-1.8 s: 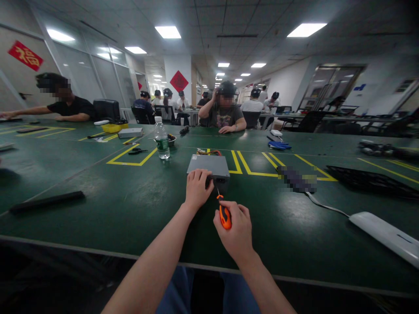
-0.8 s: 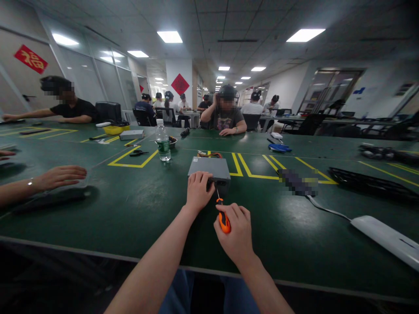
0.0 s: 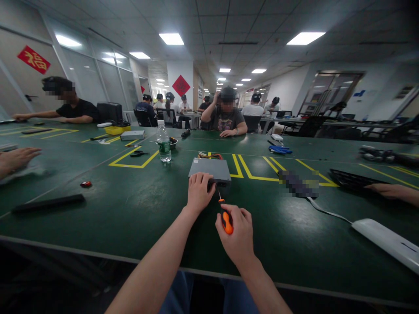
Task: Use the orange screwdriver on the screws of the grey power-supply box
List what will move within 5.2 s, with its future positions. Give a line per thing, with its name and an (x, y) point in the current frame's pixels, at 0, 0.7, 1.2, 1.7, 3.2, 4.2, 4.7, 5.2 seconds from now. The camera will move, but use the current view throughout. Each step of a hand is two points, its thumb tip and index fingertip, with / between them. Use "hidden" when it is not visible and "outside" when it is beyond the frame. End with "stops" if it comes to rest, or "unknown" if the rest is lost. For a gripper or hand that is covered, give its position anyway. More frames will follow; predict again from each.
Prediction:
orange and black screwdriver: (225, 213) (226, 212) (226, 212) (226, 212) (238, 213) stops
right hand: (221, 216)/(221, 209) (220, 213)/(224, 205) (221, 213)/(224, 206) (222, 215)/(223, 209) (234, 214)/(236, 209) (233, 213)/(236, 209) (233, 217)/(233, 214) (234, 216)/(234, 214)

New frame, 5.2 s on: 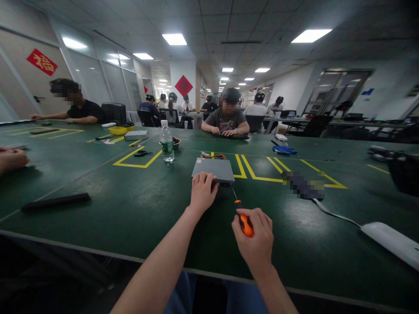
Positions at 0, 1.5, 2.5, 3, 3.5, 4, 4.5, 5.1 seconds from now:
left hand: (216, 184)/(215, 178) (216, 184)/(216, 178) (214, 185)/(217, 178) (202, 176)/(194, 166) (202, 174)/(198, 167) stops
right hand: (238, 217)/(238, 215) (235, 218)/(235, 213) (239, 214)/(240, 207) (238, 223)/(241, 211) (239, 224)/(244, 210) (240, 218)/(244, 208) (242, 217)/(248, 206) (230, 217)/(235, 206)

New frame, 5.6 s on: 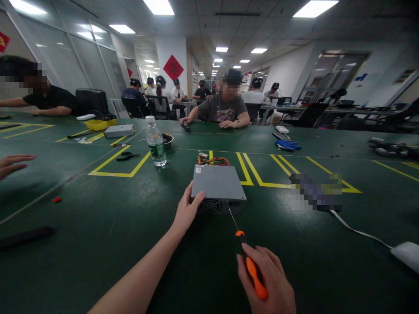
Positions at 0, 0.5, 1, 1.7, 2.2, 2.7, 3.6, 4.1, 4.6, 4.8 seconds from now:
orange and black screwdriver: (247, 256) (246, 257) (247, 258) (240, 261) (241, 262) (243, 262) (242, 261) (241, 262) (251, 267) (264, 265)
left hand: (202, 192)/(195, 180) (201, 195)/(190, 177) (223, 209)/(228, 194) (224, 208)/(226, 196) stops
right hand: (240, 263)/(241, 245) (237, 265)/(242, 247) (241, 263)/(244, 248) (238, 267)/(233, 252) (238, 266)/(231, 254) (239, 266)/(235, 256) (239, 265)/(236, 254) (240, 267)/(232, 255) (245, 268)/(248, 256) (257, 267)/(260, 255)

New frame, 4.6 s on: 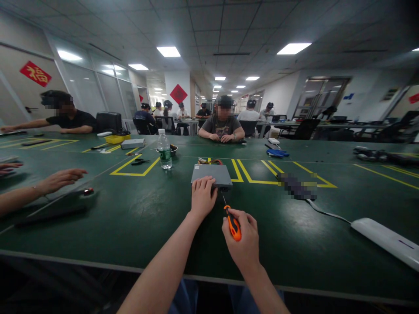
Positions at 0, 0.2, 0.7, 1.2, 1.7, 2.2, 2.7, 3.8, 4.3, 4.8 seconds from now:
orange and black screwdriver: (230, 219) (239, 218) (239, 217) (242, 213) (246, 215) (241, 216) (240, 217) (230, 218) (230, 215) (235, 212)
right hand: (226, 220)/(228, 213) (234, 219)/(237, 213) (233, 217)/(236, 212) (238, 214)/(237, 208) (241, 217)/(240, 211) (236, 219)/(235, 217) (235, 219)/(236, 215) (229, 221)/(226, 219) (229, 218)/(225, 216) (233, 217)/(230, 213)

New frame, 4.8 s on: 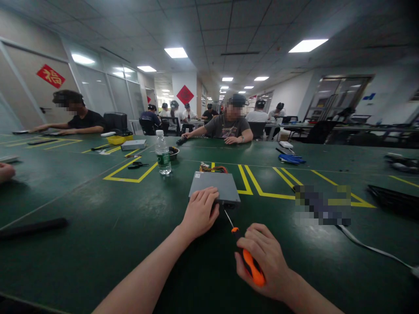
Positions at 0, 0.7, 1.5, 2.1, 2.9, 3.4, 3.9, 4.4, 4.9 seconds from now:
orange and black screwdriver: (244, 249) (237, 247) (239, 251) (239, 250) (241, 250) (239, 250) (239, 249) (257, 253) (265, 247)
right hand: (240, 254)/(236, 249) (238, 254)/(231, 252) (236, 258)/(232, 257) (239, 257)/(233, 252) (241, 254)/(233, 251) (238, 253)/(231, 250) (239, 254)/(233, 253) (252, 253)/(245, 246) (259, 247)/(253, 243)

